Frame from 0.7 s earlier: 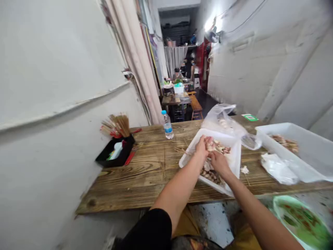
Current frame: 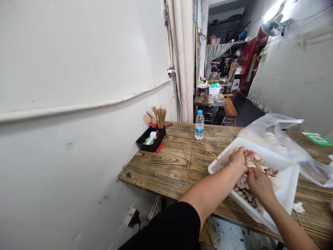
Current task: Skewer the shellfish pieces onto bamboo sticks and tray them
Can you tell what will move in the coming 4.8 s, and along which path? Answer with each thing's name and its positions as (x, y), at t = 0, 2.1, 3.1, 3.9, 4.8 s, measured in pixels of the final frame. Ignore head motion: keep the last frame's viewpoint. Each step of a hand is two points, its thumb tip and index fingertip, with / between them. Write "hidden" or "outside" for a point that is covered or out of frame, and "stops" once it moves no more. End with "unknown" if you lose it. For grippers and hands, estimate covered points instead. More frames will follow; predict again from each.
bamboo skewer with shellfish pieces: (249, 165) (310, 211) (266, 176) stops
right hand: (249, 170)/(248, 176) (311, 216)/(310, 213) (273, 190)/(267, 179) stops

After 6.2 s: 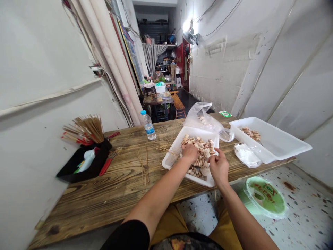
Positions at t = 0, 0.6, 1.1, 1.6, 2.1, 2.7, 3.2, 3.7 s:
bamboo skewer with shellfish pieces: (212, 151) (211, 151) (210, 152) (203, 150) stops
left hand: (201, 151)/(198, 151) (204, 160)/(201, 159) (200, 143)/(199, 141) (192, 136)/(192, 136) (192, 137)/(191, 138) (197, 140)/(196, 138) (194, 136)/(194, 137) (194, 135)/(195, 137)
right hand: (212, 156)/(214, 148) (211, 155)/(213, 149) (211, 156)/(212, 150) (206, 157)/(203, 152) stops

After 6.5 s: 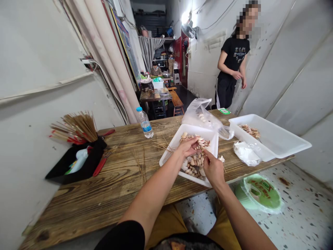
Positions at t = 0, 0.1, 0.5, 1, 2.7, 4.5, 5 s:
bamboo skewer with shellfish pieces: (201, 147) (202, 147) (211, 150) (211, 149) (209, 153) (206, 148) (209, 153)
left hand: (198, 138)/(199, 138) (199, 137)/(199, 138) (201, 155)/(198, 155) (200, 158)/(193, 154) (197, 153)/(197, 155) (202, 139)/(202, 144) (193, 154)/(194, 155)

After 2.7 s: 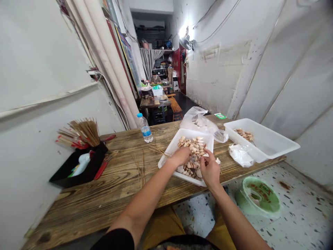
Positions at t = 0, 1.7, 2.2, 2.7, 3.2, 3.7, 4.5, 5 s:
bamboo skewer with shellfish pieces: (203, 153) (201, 149) (204, 154) (202, 151) (204, 151) (206, 151) (246, 133) (243, 133)
left hand: (193, 155)/(194, 157) (197, 141)/(198, 146) (190, 156)/(191, 157) (197, 147)/(197, 148) (195, 150)/(196, 147) (197, 152)/(198, 152) (195, 155)/(197, 156) (195, 148)/(198, 148)
right hand: (202, 157)/(204, 150) (202, 158)/(200, 150) (205, 156)/(203, 150) (204, 156)/(203, 150) (203, 156)/(206, 147) (205, 156)/(208, 149) (253, 134)/(251, 130) (243, 122)/(243, 121)

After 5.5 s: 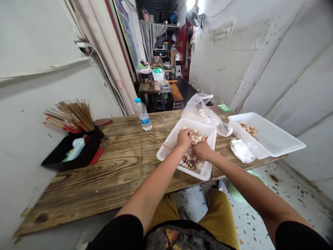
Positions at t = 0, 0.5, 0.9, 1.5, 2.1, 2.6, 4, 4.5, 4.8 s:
bamboo skewer with shellfish pieces: hidden hidden hidden hidden (192, 133) (193, 127) (191, 135) (203, 131) (214, 134)
left hand: (190, 134)/(193, 132) (191, 134)/(194, 132) (192, 135)/(195, 134) (196, 150)/(197, 151) (190, 126)/(194, 127) (196, 129)/(196, 130) (191, 123)/(191, 126) (192, 130)/(194, 130) (198, 149)/(193, 147)
right hand: (197, 154)/(196, 156) (201, 147)/(200, 149) (216, 142)/(211, 141) (208, 144)/(208, 141) (190, 143)/(191, 143) (193, 135)/(190, 139) (192, 139)/(188, 142) (200, 135)/(198, 136) (210, 132)/(208, 136)

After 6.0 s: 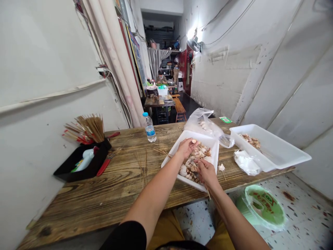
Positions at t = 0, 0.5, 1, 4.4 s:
left hand: (194, 138)/(192, 139) (193, 139)/(192, 138) (193, 138)/(192, 138) (204, 143)/(205, 146)
right hand: (196, 159)/(194, 161) (197, 159)/(194, 161) (196, 160)/(194, 161) (201, 158)/(200, 157)

